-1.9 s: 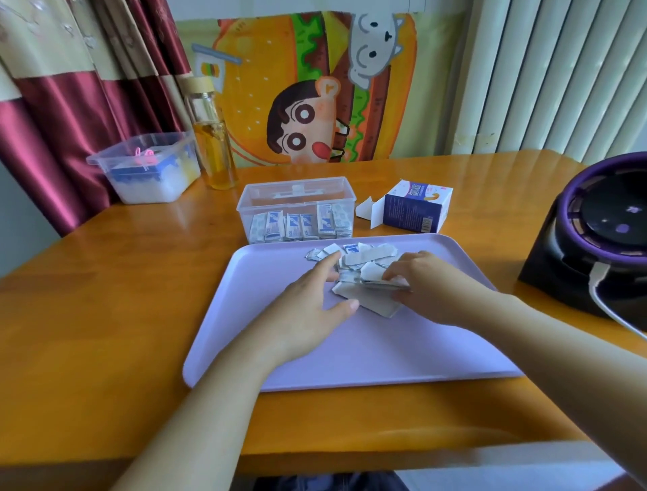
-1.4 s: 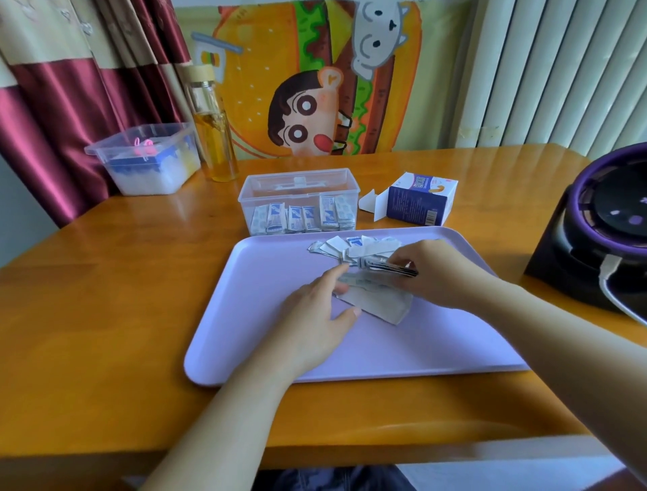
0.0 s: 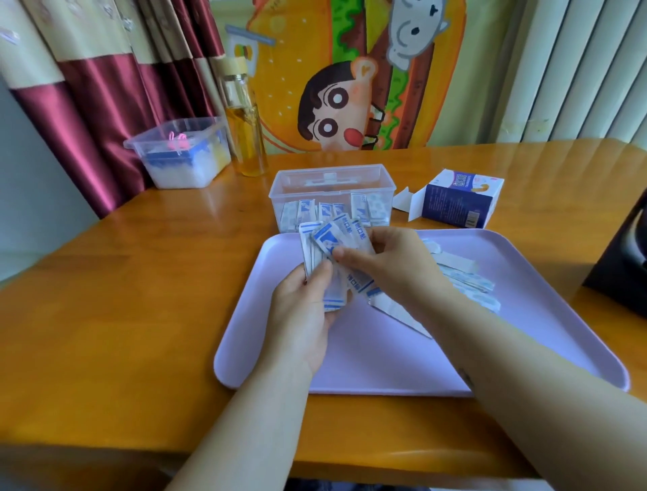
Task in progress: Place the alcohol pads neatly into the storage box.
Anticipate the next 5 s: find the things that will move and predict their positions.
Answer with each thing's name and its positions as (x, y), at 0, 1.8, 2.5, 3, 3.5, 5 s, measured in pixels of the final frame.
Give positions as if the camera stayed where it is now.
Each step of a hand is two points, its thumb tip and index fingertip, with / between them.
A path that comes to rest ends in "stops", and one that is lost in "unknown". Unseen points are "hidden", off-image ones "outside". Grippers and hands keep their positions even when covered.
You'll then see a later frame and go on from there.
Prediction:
stack of blue-printed pads: (336, 258) (329, 226) (316, 105) (334, 167) (337, 186) (326, 209)
stack of pale patterned pads: (467, 289) (467, 289) (467, 289) (467, 289) (467, 289) (447, 284)
left hand: (329, 259)/(340, 241) (350, 247)/(362, 256) (332, 115)/(335, 126) (331, 176)/(330, 172) (333, 200)/(333, 205) (421, 288)/(433, 277)
right hand: (333, 248)/(338, 249) (319, 295)/(289, 192) (330, 112)/(309, 97) (341, 170)/(331, 162) (343, 197)/(337, 200) (445, 297)/(435, 265)

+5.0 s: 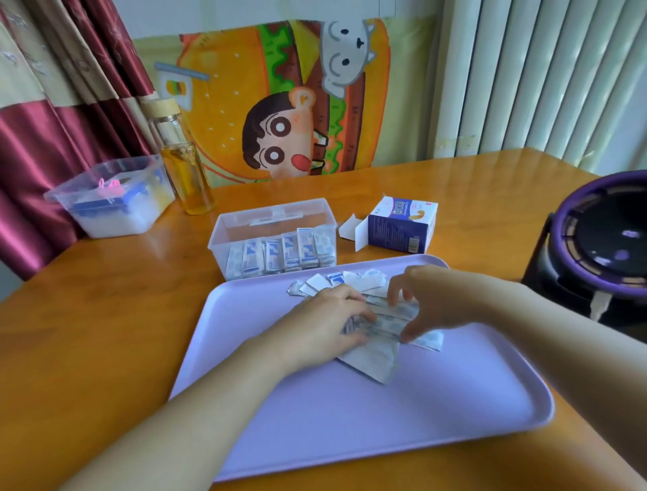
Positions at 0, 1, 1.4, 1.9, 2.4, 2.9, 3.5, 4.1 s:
stack of pale patterned pads: (396, 316) (392, 307) (355, 281) (344, 292) (240, 302) (255, 330) (279, 337) (308, 346)
bunch of blue and white pads: hidden (324, 306) (308, 292) (252, 399) stops
left hand: (369, 331)/(380, 315) (333, 323)/(341, 287) (320, 285)/(339, 286) (247, 327)/(297, 309) (243, 271)/(246, 260) (258, 302)/(263, 287) (257, 297)/(280, 299) (315, 306)/(334, 292)
right hand: (392, 338)/(381, 303) (379, 332)/(395, 334) (341, 299)/(327, 305) (335, 299)/(322, 302) (336, 317)/(326, 308) (343, 350)/(346, 334) (332, 311)/(337, 303) (306, 414)/(248, 294)

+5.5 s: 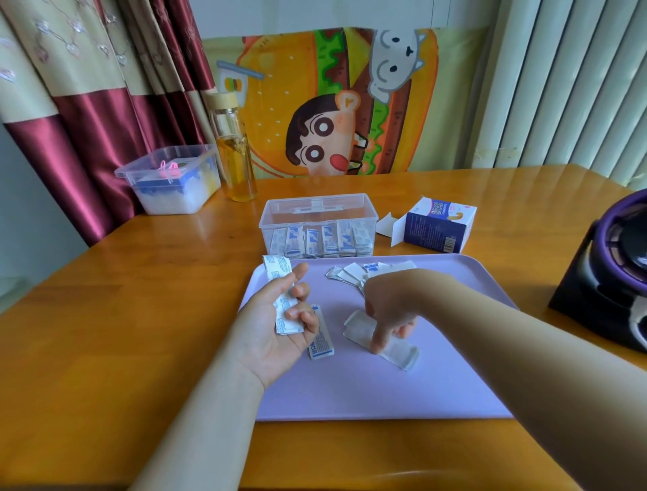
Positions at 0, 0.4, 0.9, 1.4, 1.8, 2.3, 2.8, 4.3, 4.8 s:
stack of pale patterned pads: (283, 295) (261, 306) (285, 300) (283, 293) (287, 292) (283, 289) (253, 306) (282, 197) (274, 170)
small bunch of white wrapped pads: (381, 340) (356, 286) (327, 301) (334, 293) (355, 290) (320, 294) hidden hidden hidden
left hand: (297, 271)/(312, 263) (284, 279)/(294, 278) (323, 294)/(329, 282) (320, 298)/(322, 286) (317, 305)/(317, 299) (307, 274)/(321, 275) (275, 275)/(276, 280) (302, 211)/(308, 220) (289, 182)/(295, 198)
right hand: (370, 351)/(386, 328) (355, 289)/(345, 282) (336, 290)/(337, 268) (337, 294)/(318, 297) (352, 292)/(342, 288) (311, 298)/(315, 300) (298, 290)/(307, 252) (290, 183)/(285, 167) (266, 181)/(270, 184)

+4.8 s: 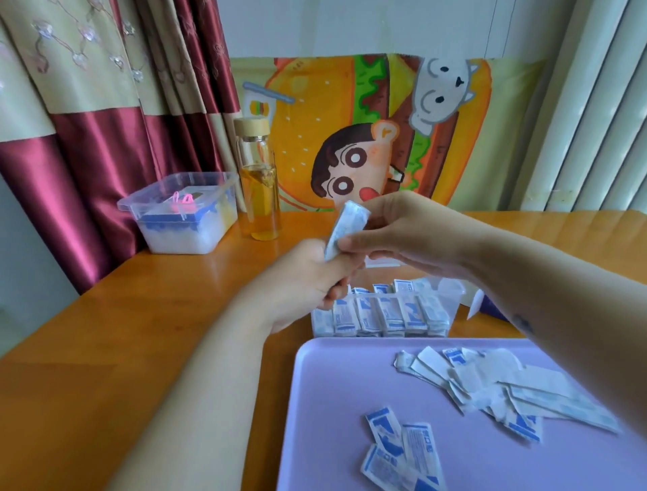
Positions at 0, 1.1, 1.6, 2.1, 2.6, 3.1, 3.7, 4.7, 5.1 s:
stack of pale patterned pads: (346, 233) (323, 280) (322, 302) stops
bunch of blue and white pads: (409, 456) (409, 456) (409, 456) (409, 456) (404, 464) (416, 458) (414, 446) (423, 421) (399, 427)
right hand: (335, 249)/(335, 249) (321, 296)/(323, 290) (328, 293)/(328, 274) (348, 351)/(376, 352) outside/(388, 428) outside/(428, 436) (427, 489)/(415, 459) (473, 449)/(466, 430) (521, 404)/(512, 405)

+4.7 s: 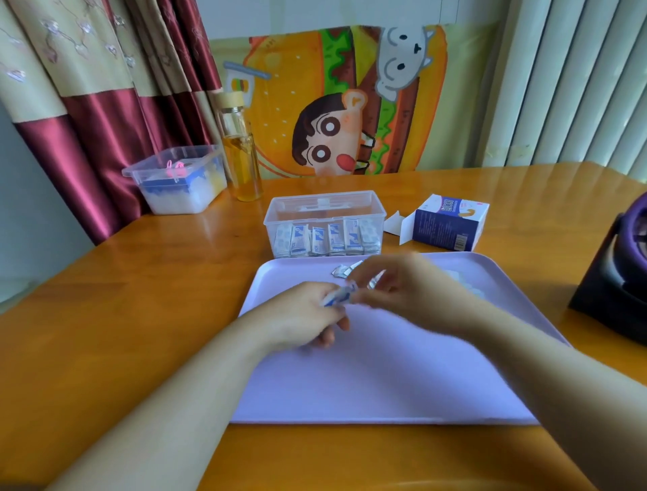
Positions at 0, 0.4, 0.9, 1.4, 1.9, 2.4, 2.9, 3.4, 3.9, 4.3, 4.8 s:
bunch of blue and white pads: (339, 297) (323, 303) (356, 330) (326, 328) (319, 327) (321, 334) (321, 333) (319, 334) (319, 332) stops
blue-printed pad: hidden (382, 266) (387, 270) (392, 274) (381, 273) (327, 330) hidden hidden hidden hidden hidden
blue-printed pad: hidden hidden hidden hidden (370, 293) (370, 293) (370, 293) (370, 293) (368, 291) (367, 289) (383, 223)
left hand: (343, 301)/(359, 304) (326, 267)/(338, 282) (352, 278)/(384, 291) (336, 301)/(338, 283) (315, 282)/(324, 283) (327, 289)/(334, 284) (316, 284)/(325, 293) (319, 290)/(323, 296) (305, 282)/(326, 275) (311, 298)/(307, 280) (311, 289)/(309, 285)
right hand: (350, 292)/(350, 283) (412, 285)/(413, 292) (357, 316)/(356, 326) (397, 282)/(387, 268) (370, 261)/(376, 281) (374, 276)/(370, 270) (370, 306)/(365, 284) (388, 278)/(379, 262) (300, 324)/(309, 321) (365, 302)/(371, 281) (373, 219)/(385, 237)

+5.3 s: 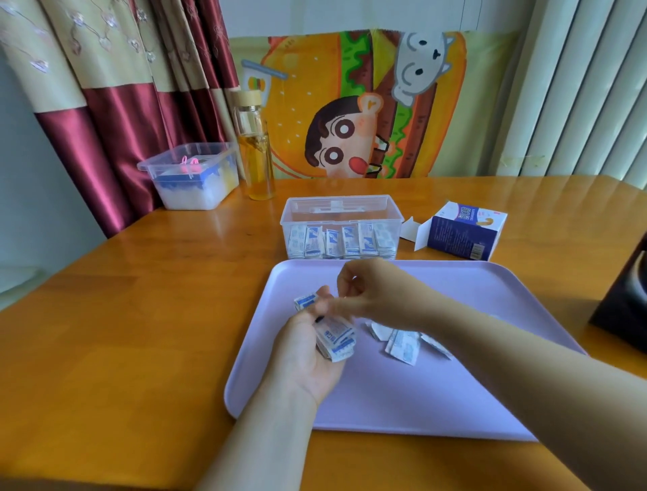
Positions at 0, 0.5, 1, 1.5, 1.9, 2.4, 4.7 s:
bunch of blue and white pads: (330, 332) (324, 331) (325, 327) (350, 326) (345, 281) (325, 157) (335, 224)
blue-printed pad: (383, 291) (380, 290) (335, 292) hidden hidden hidden hidden
left hand: (332, 293)/(338, 283) (326, 292)/(328, 287) (294, 275)/(329, 278) (364, 300)/(384, 293) (366, 254)/(374, 265) (345, 152)/(355, 160) (317, 208)/(331, 217)
right hand: (316, 307)/(343, 298) (379, 307)/(384, 292) (328, 289)/(331, 275) (348, 383)/(310, 254) (341, 321)/(303, 236) (332, 142)/(332, 142) (341, 209)/(334, 211)

